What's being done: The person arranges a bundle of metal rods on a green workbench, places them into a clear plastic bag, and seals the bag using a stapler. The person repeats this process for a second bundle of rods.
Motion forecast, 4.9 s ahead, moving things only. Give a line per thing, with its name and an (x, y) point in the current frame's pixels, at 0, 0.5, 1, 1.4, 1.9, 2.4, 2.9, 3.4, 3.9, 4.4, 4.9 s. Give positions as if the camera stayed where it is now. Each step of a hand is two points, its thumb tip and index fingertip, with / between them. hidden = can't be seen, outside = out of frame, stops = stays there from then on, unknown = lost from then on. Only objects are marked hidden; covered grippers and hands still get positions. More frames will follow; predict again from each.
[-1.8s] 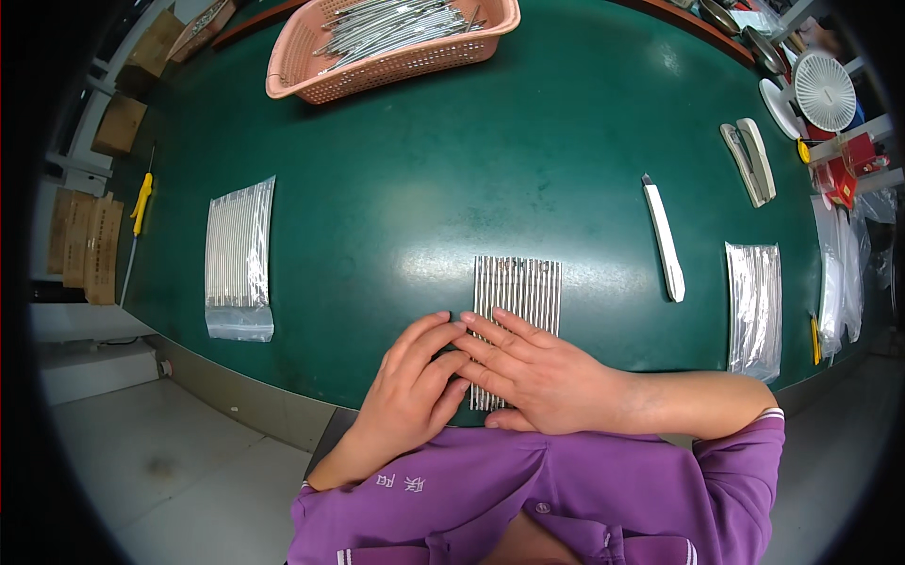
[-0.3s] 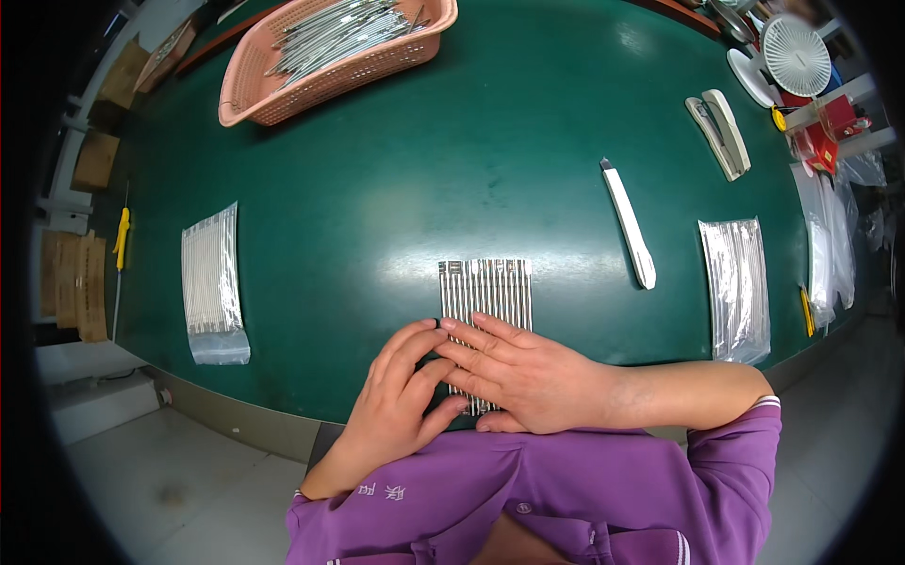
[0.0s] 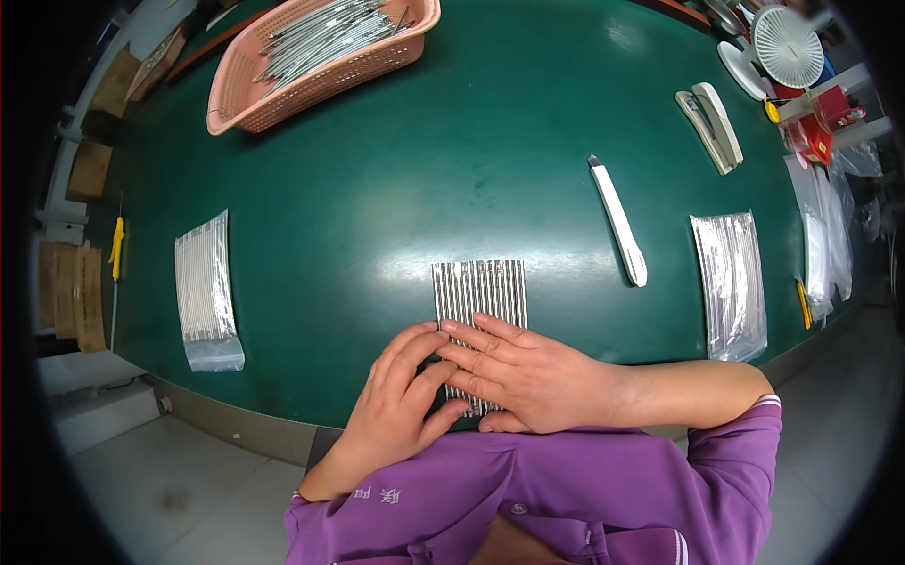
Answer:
bundle of metal rods: (482, 336) (488, 335) (493, 336) (499, 338) (460, 316) (446, 322) (495, 247) (492, 242) (517, 221) (527, 221) (515, 226)
left hand: (458, 405)/(453, 368) (466, 408)/(468, 366) (483, 410)/(484, 358) (494, 409)/(461, 341) (460, 335)/(440, 307) (422, 361)/(435, 295) (536, 274)/(540, 249) (522, 243)/(522, 191) (537, 236)/(544, 208) (539, 227)/(542, 196) (519, 224)/(536, 215)

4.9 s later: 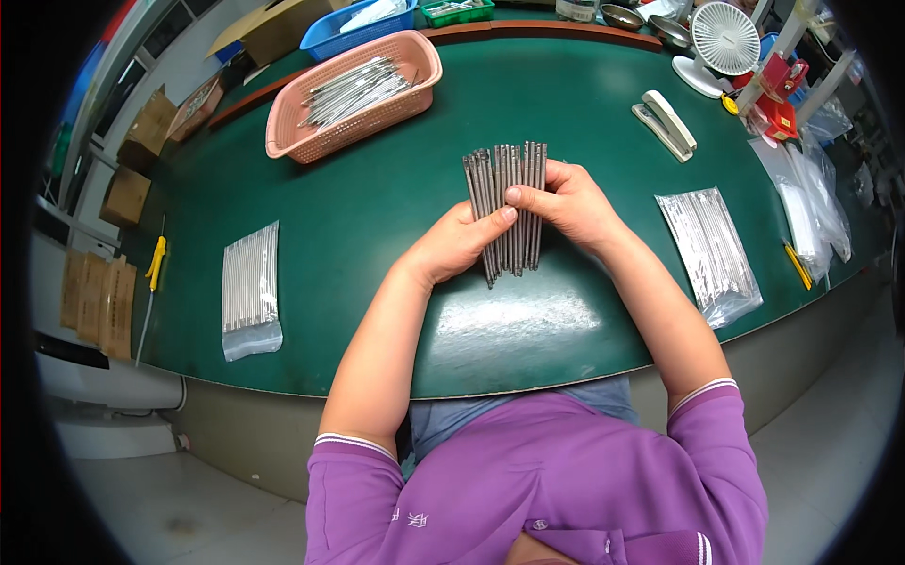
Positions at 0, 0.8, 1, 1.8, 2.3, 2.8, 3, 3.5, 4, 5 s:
bundle of metal rods: (508, 212) (510, 215) (509, 218) (511, 216) (518, 219) (548, 228) (527, 225) (512, 263) (494, 227) (504, 217)
left hand: (509, 208)/(525, 208) (508, 213)/(526, 213) (507, 211)/(527, 216) (510, 209)/(531, 217) (519, 218)/(533, 219) (550, 277)/(559, 260) (536, 270)/(541, 250) (512, 212)/(546, 291) (526, 245)/(533, 218) (519, 218)/(527, 203)
right hand: (507, 192)/(501, 184) (503, 196)/(500, 181) (502, 198)/(499, 186) (511, 178)/(501, 182) (512, 195)/(506, 185) (503, 263)/(516, 252) (485, 253)/(502, 247) (503, 240)/(489, 220) (472, 272)/(465, 264) (503, 194)/(494, 197)

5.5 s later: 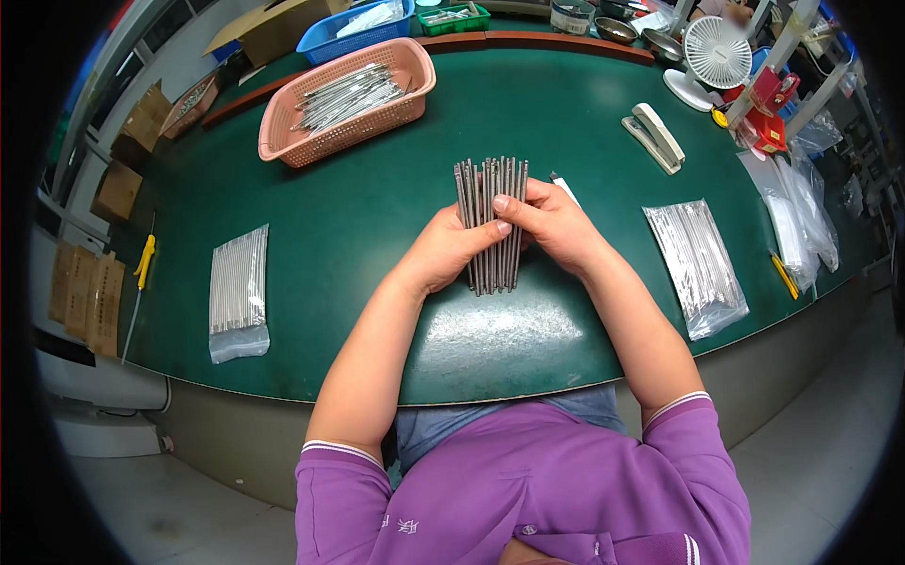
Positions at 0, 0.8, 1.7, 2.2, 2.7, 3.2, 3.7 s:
left hand: (507, 223)/(514, 210) (507, 227)/(513, 211) (499, 219)/(517, 216) (509, 224)/(517, 216) (500, 218)/(522, 226) stops
right hand: (495, 199)/(480, 200) (493, 205)/(487, 195) (494, 207)/(492, 195) stops

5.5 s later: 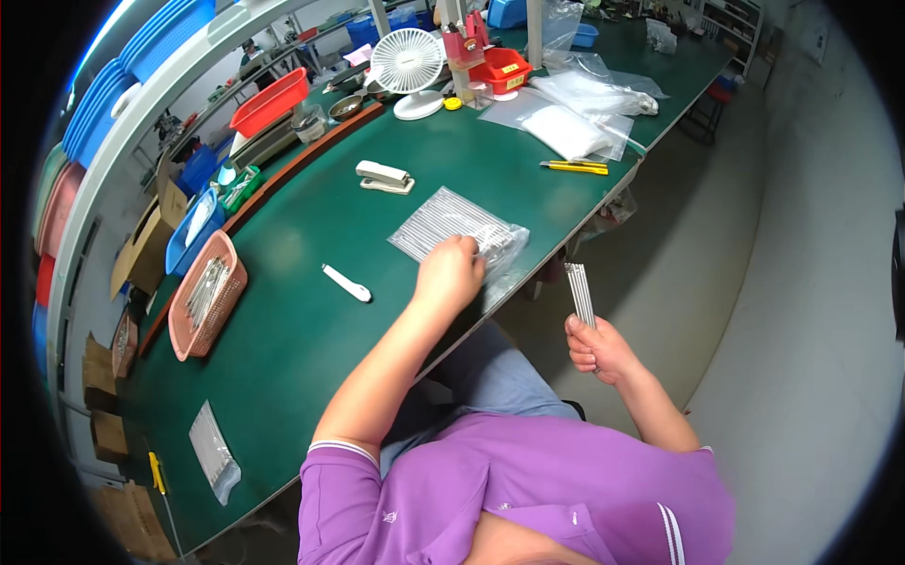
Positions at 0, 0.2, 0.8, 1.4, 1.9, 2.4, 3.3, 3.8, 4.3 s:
bundle of metal rods: (585, 314) (569, 314) (566, 322) (531, 294) hidden hidden hidden hidden hidden
wide clear plastic bag of metal rods: (458, 237) (458, 237) (454, 239) (453, 239) (441, 232) (444, 232) (448, 279) (443, 280) (453, 276)
left hand: (483, 263)/(472, 254) (470, 258)/(471, 255) (464, 286)/(460, 277) (476, 255)/(462, 249) (472, 246)/(462, 243) (484, 264)/(477, 251) (445, 301)/(444, 272) (443, 288)/(444, 271) (476, 283)/(476, 264)
right hand: (566, 316)/(573, 333) (553, 320)/(557, 336) (549, 331)/(552, 340) (522, 310)/(533, 321) (474, 243)/(479, 227) (481, 252)/(468, 233) (471, 325)/(456, 300) (494, 302)/(486, 291) (510, 276)/(510, 264)

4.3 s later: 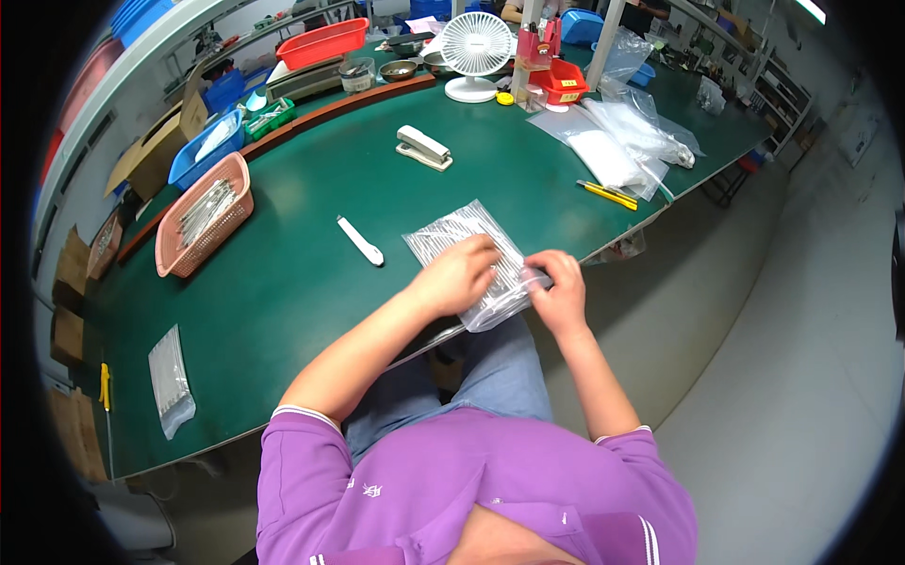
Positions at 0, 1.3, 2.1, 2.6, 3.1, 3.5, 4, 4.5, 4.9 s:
left hand: (493, 275)/(497, 257) (447, 305)/(459, 273) (445, 252)/(453, 250) (428, 265)/(436, 253) (429, 284)/(436, 263) (423, 266)/(437, 257) (433, 260)/(444, 257) (424, 285)/(431, 274) (417, 279)/(422, 260)
right hand: (527, 277)/(531, 266) (505, 307)/(492, 276) (478, 320)/(470, 297) (477, 327)/(460, 310) (490, 324)/(482, 308) (470, 323)/(471, 302) (472, 323)/(481, 299) (471, 329)/(471, 301) (477, 335)/(466, 315)

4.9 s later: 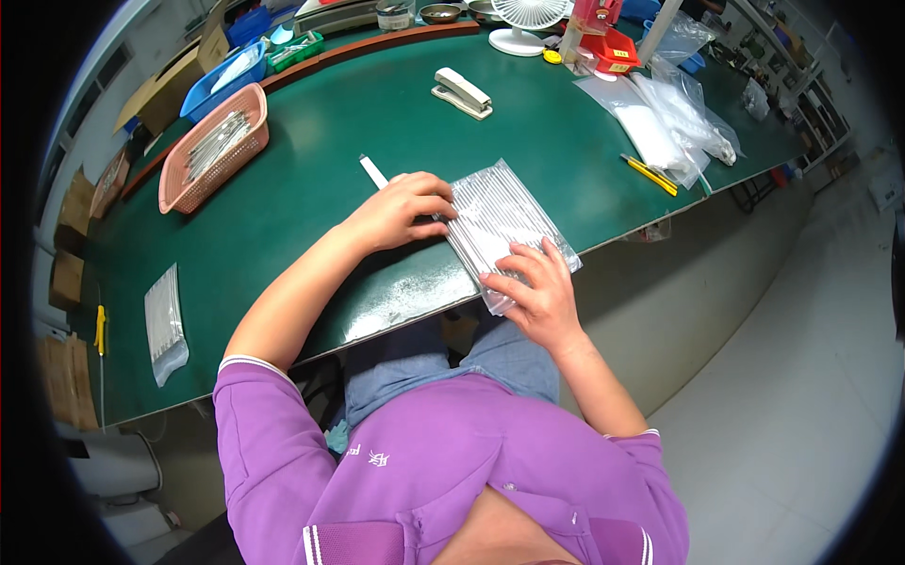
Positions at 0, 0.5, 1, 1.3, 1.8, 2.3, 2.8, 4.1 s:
wide clear plastic bag of metal rods: (505, 234) (502, 233) (496, 226) (487, 214) (506, 248) (498, 241) (501, 237) (504, 251)
left hand: (442, 234)/(450, 213) (439, 260)/(456, 227) (506, 283)/(523, 234) (499, 275)/(519, 234) (459, 321)/(478, 310) (474, 322)/(470, 319) (474, 309)/(476, 309) (471, 251)/(456, 196)
right hand: (499, 302)/(491, 280) (512, 303)/(496, 283) (556, 265)/(552, 243) (543, 247)/(554, 239) (563, 310)/(554, 292) (498, 290)/(495, 251) (532, 272)/(531, 238) (513, 310)/(509, 249)

